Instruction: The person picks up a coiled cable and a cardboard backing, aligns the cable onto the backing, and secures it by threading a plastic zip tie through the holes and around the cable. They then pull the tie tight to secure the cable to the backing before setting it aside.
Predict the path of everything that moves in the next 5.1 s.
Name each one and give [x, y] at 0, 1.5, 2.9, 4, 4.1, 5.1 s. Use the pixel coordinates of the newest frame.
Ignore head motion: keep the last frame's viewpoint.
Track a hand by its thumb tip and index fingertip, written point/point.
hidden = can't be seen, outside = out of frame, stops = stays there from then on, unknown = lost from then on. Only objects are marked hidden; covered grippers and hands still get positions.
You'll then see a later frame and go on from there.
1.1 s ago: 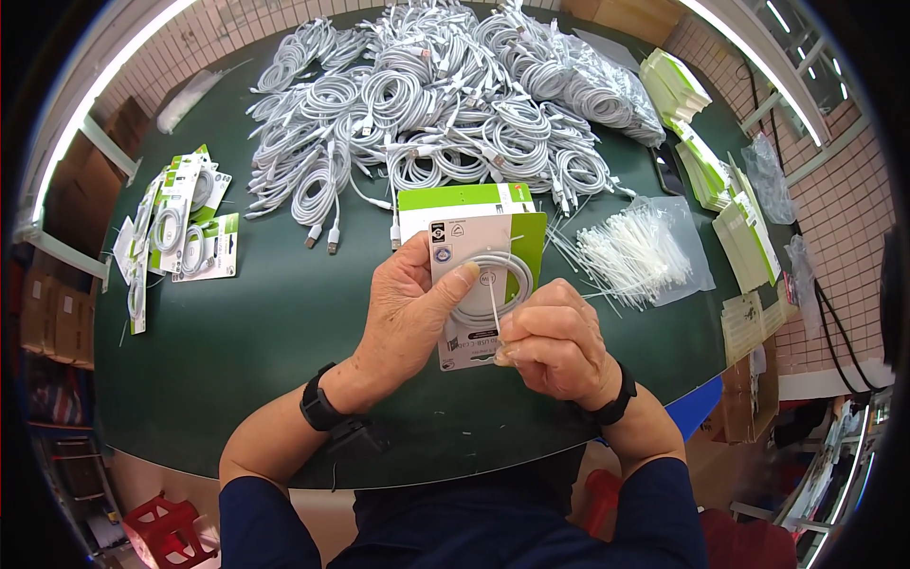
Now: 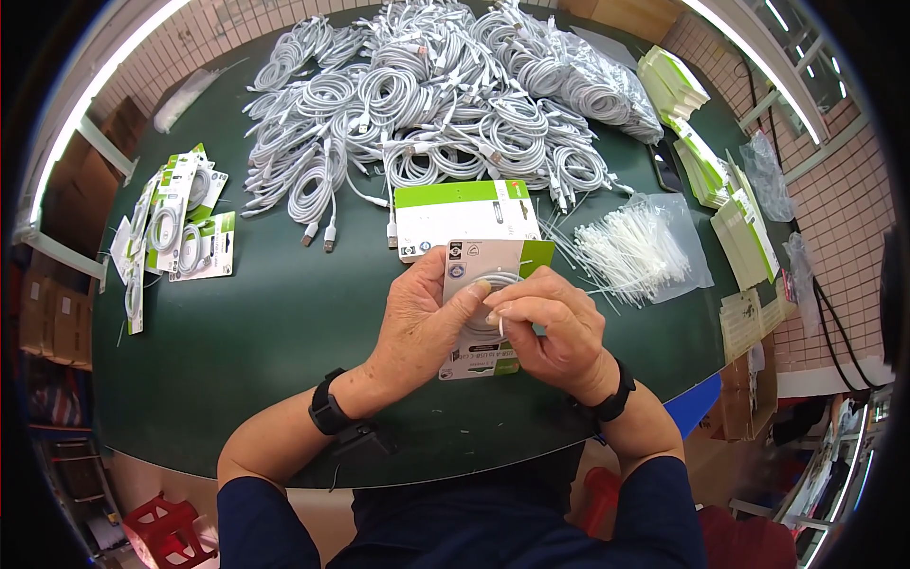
green and white cardboard backing card: [491, 309] [493, 309] [489, 317] [508, 334] [507, 332] [475, 300]
coiled white cable: [488, 304] [492, 307] [492, 319] [506, 341] [506, 339] [478, 294]
white plastic zip tie: [499, 316] [505, 290] [498, 292] [515, 312] [515, 311] hidden
left hand: [481, 285]/[486, 252] [483, 290]/[487, 253] [488, 300]/[488, 266] [507, 323]/[499, 297] [507, 321]/[498, 295] [476, 266]/[457, 227]
right hand: [493, 312]/[507, 310] [522, 310]/[511, 294] [513, 289]/[509, 284] [509, 261]/[528, 263] [507, 261]/[528, 262] [488, 287]/[491, 248]

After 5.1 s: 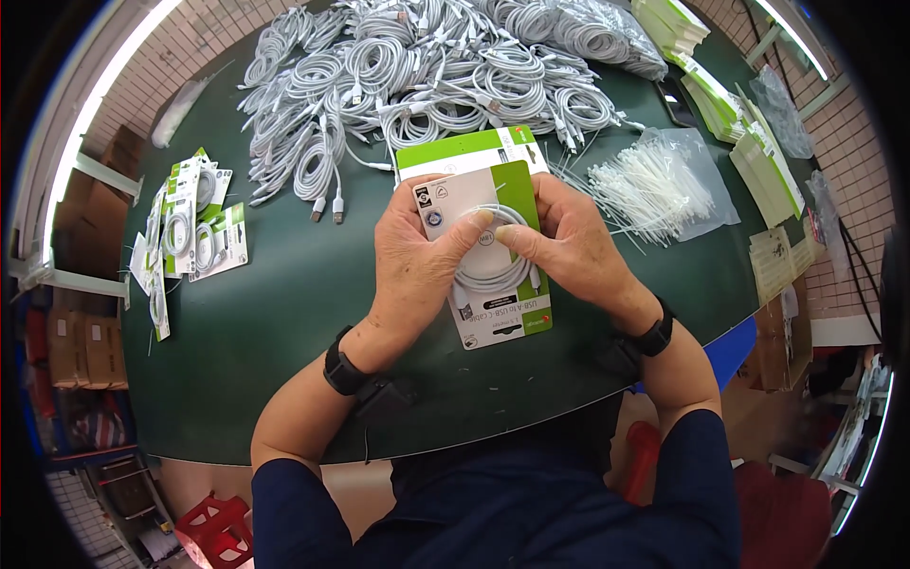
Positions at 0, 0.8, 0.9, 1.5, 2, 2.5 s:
green and white cardboard backing card: [486, 256] [508, 229] [508, 222] [505, 231] stops
coiled white cable: [489, 249] [508, 218] [508, 214] [490, 226] [495, 220] [507, 223]
left hand: [482, 220]/[459, 184] [495, 254]/[472, 180] [501, 259]/[514, 215] [501, 272]/[503, 246] [502, 266]/[507, 243] [470, 228]/[461, 199]
right hand: [498, 241]/[498, 201] [520, 197]/[537, 172] [524, 195]/[542, 168] [505, 215]/[522, 192] [508, 209]/[520, 184] [527, 208]/[539, 181]

